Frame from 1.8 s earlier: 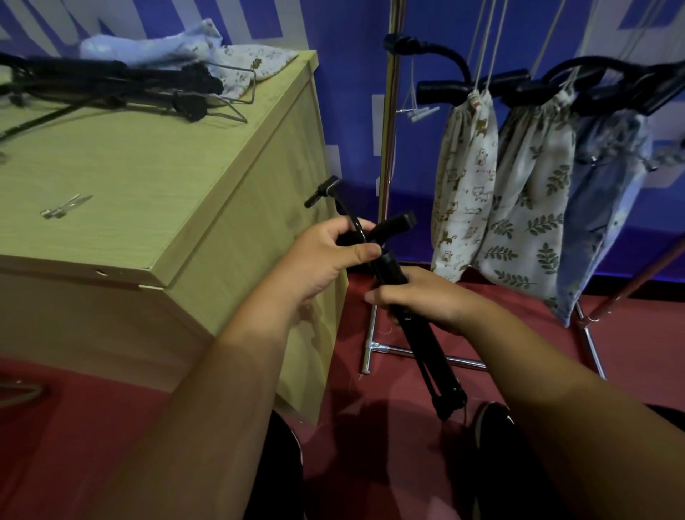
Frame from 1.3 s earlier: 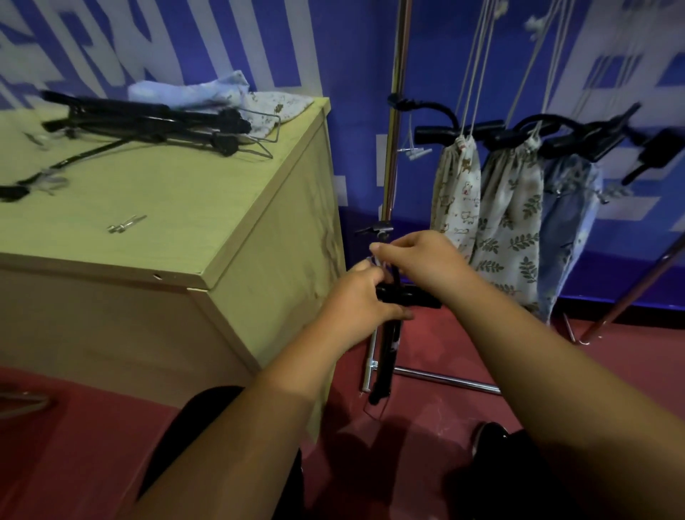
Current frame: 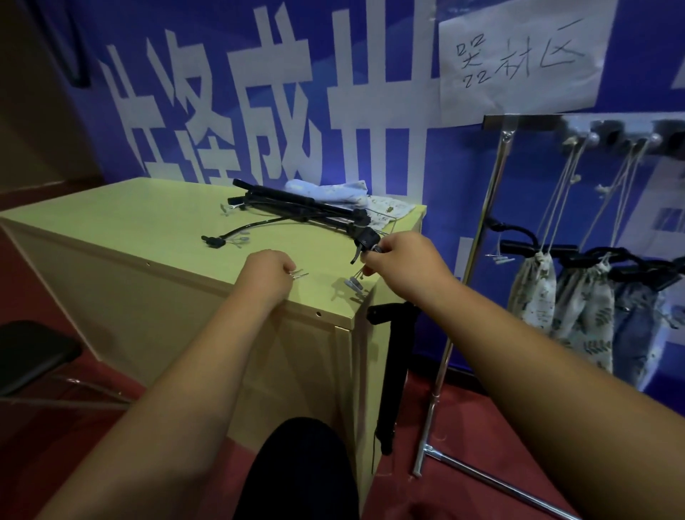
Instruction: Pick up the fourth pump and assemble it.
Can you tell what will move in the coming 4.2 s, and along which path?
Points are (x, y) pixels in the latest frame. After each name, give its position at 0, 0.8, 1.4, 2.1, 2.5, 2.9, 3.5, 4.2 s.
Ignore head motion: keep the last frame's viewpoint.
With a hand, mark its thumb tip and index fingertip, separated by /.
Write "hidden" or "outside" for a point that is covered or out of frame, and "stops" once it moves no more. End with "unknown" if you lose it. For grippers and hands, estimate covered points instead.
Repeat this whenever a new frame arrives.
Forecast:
black hand pump with hose: (396, 359) (400, 366) (418, 371) (453, 388) (458, 384) (465, 400) (475, 398) (470, 393)
metal inflation needle: (295, 271) (340, 268) (379, 265) (416, 277) (427, 289) (436, 308) (438, 339) hidden
left hand: (276, 272)/(291, 265) (281, 250)/(283, 254) (383, 271)/(388, 262) (418, 284)/(424, 273) (427, 294)/(435, 282) (436, 313)/(440, 302) (440, 333)/(450, 331) (439, 359)/(451, 355)
right hand: (370, 255)/(367, 269) (381, 260)/(374, 275) (422, 271)/(411, 280) (451, 287)/(441, 303) (460, 296)/(450, 304) (466, 323)/(456, 328) (468, 336)/(460, 338) (473, 324)/(464, 327)

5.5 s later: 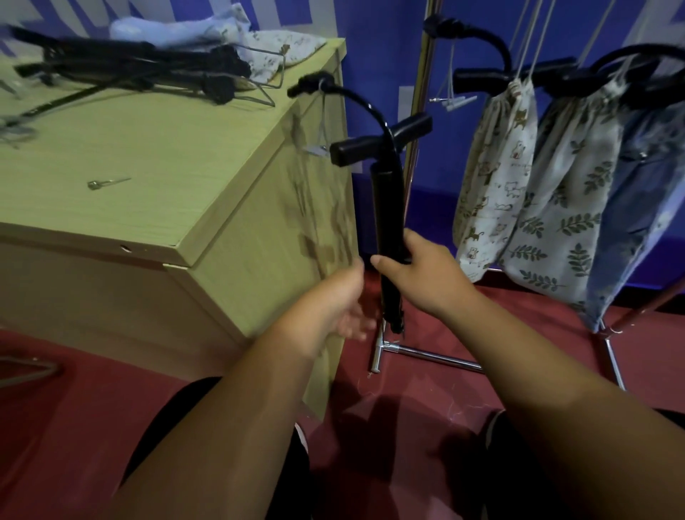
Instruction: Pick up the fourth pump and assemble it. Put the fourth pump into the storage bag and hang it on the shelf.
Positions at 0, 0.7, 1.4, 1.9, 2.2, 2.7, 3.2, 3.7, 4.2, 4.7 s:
black hand pump with hose: (389, 214) (389, 196) (359, 39) outside outside outside outside outside outside (445, 25)
light blue drawstring bag: (182, 30) (182, 30) (182, 30) (182, 30) (182, 30) (177, 28) (178, 27) outside outside (376, 130)
left hand: (362, 258)/(374, 297) (372, 286)/(382, 272) (345, 197)/(356, 174) (267, 29)/(289, 11) (231, 24)/(234, 29) (241, 10)/(224, 25) (261, 9)/(229, 33) outside outside (363, 221)/(382, 86)
right hand: (375, 255)/(385, 239) (372, 240)/(389, 239) (330, 111)/(350, 94) outside outside outside outside outside outside (395, 98)/(395, 86)

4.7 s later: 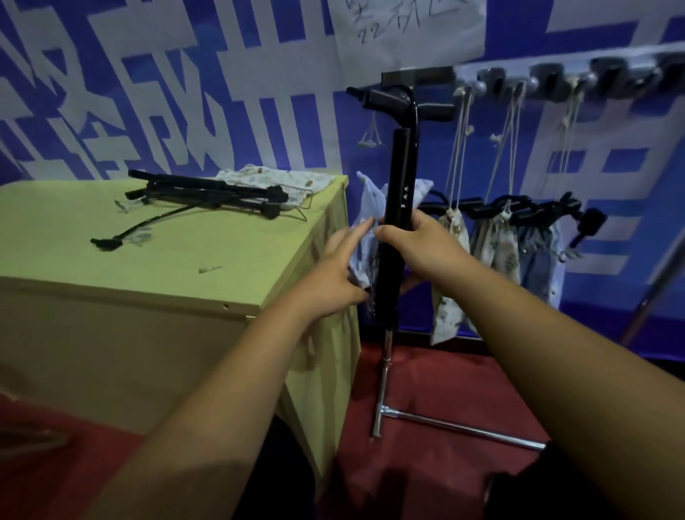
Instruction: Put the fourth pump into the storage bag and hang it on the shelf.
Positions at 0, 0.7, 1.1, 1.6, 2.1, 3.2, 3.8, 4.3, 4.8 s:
black hand pump with hose: (399, 198) (403, 285) (408, 278) (404, 280) (372, 337) (376, 334) (378, 345) (375, 349) (389, 352)
light blue drawstring bag: (369, 236) (359, 382) (362, 396) (401, 411) (380, 390) (395, 377) (392, 389) (376, 392) (382, 390)
left hand: (363, 291)/(372, 220) (358, 323)/(351, 335) (373, 339)/(369, 355) (388, 343)/(395, 355) (347, 335)/(358, 341) (370, 348)/(383, 345) (363, 357)/(362, 362) (363, 344)/(348, 335) (362, 347)/(351, 352)
right hand: (378, 228)/(378, 222) (388, 310)/(390, 306) (391, 300)/(394, 296) (387, 299)/(400, 301) (385, 351)/(380, 339) (396, 331)/(392, 334) (403, 332)/(398, 332) (409, 349)/(433, 358) (440, 348)/(450, 355)

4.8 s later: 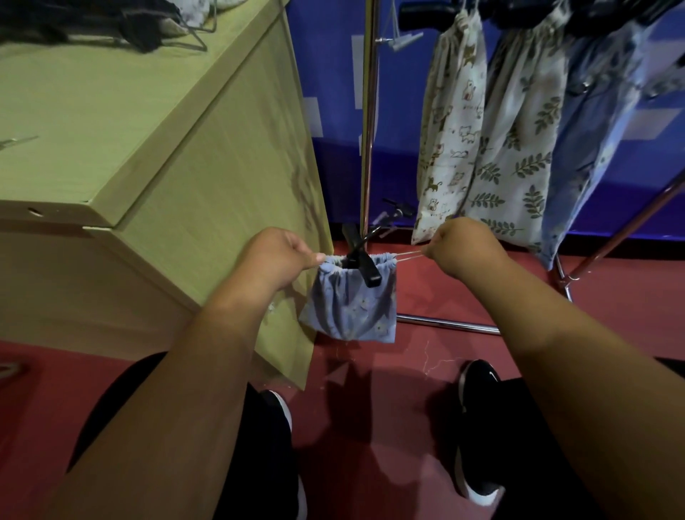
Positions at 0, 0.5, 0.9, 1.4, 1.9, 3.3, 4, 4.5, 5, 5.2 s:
black hand pump with hose: (361, 258) (365, 261) (369, 285) (365, 276) (355, 278) (594, 104) outside outside outside outside
light blue drawstring bag: (353, 301) (370, 299) (371, 327) (359, 314) (362, 311) outside outside outside outside outside
left hand: (324, 255)/(309, 262) (313, 238)/(300, 255) (322, 208)/(312, 225) (344, 209)/(344, 197) (357, 206)/(360, 209) unknown
right hand: (427, 247)/(438, 255) (438, 235)/(453, 249) (378, 222)/(389, 234) (365, 195)/(358, 202) (340, 190)/(344, 210) unknown

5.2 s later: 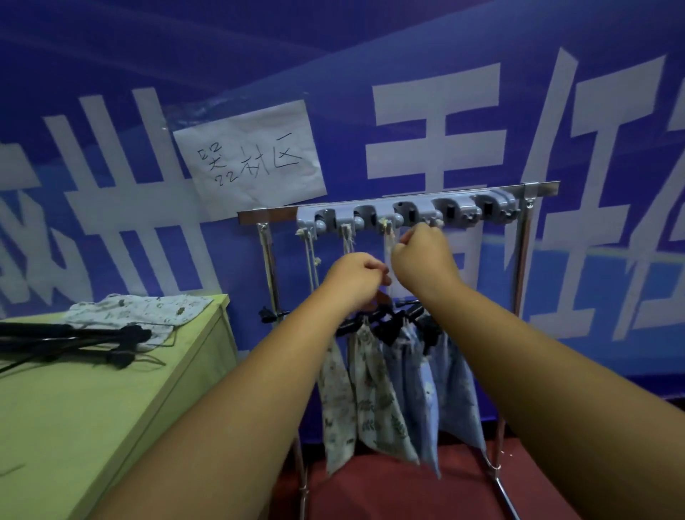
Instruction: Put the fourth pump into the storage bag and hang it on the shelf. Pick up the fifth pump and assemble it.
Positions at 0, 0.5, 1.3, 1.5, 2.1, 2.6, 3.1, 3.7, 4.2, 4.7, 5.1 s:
black hand pump with hose: (59, 331) (59, 331) (46, 331) (55, 330) (62, 326) (46, 331) (7, 350) outside (63, 257) (224, 331) (278, 402)
black hand pump with hose: (53, 350) (53, 350) (53, 350) (53, 350) (53, 350) (20, 339) (45, 339) (43, 346) stops
left hand: (377, 273)/(388, 276) (182, 327)/(193, 328) (40, 382)/(45, 370) (47, 379)/(47, 368) (40, 382)/(44, 370) outside outside outside outside/(5, 222) (195, 317)/(182, 303) (270, 398)/(257, 381)
right hand: (408, 249)/(408, 255) (211, 296)/(213, 308) (88, 351)/(101, 339) (93, 358)/(98, 334) (83, 336)/(100, 314) (62, 341)/(84, 338) (59, 354)/(72, 353) (29, 334)/(32, 341) (89, 346)/(96, 368) (237, 385)/(249, 380) (250, 331)/(262, 323)

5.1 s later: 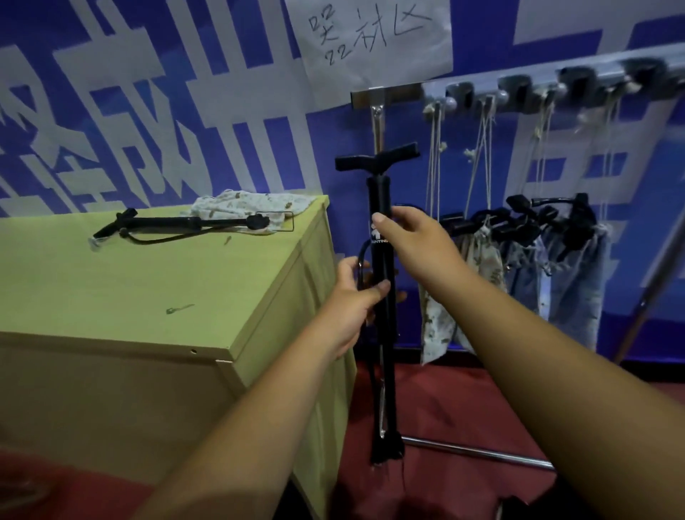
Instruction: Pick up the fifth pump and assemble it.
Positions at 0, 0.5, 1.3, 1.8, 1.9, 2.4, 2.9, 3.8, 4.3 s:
black hand pump with hose: (384, 295) (406, 354) (397, 387) (392, 375) (391, 374) (391, 381) (404, 390) (385, 397) (384, 405)
left hand: (387, 284)/(373, 268) (375, 328)/(381, 328) (348, 314)/(353, 311) (347, 303)/(352, 301) (345, 302)/(349, 300) (357, 307)/(358, 298) (362, 314)/(363, 311) (401, 367)/(393, 358) (341, 347)/(350, 345)
right hand: (376, 211)/(382, 209) (401, 298)/(402, 282) (383, 359)/(377, 346) (375, 329)/(381, 333) (381, 319)/(371, 330) (380, 319)/(362, 329) (382, 325)/(369, 361) (390, 316)/(384, 322) (337, 292)/(344, 311)

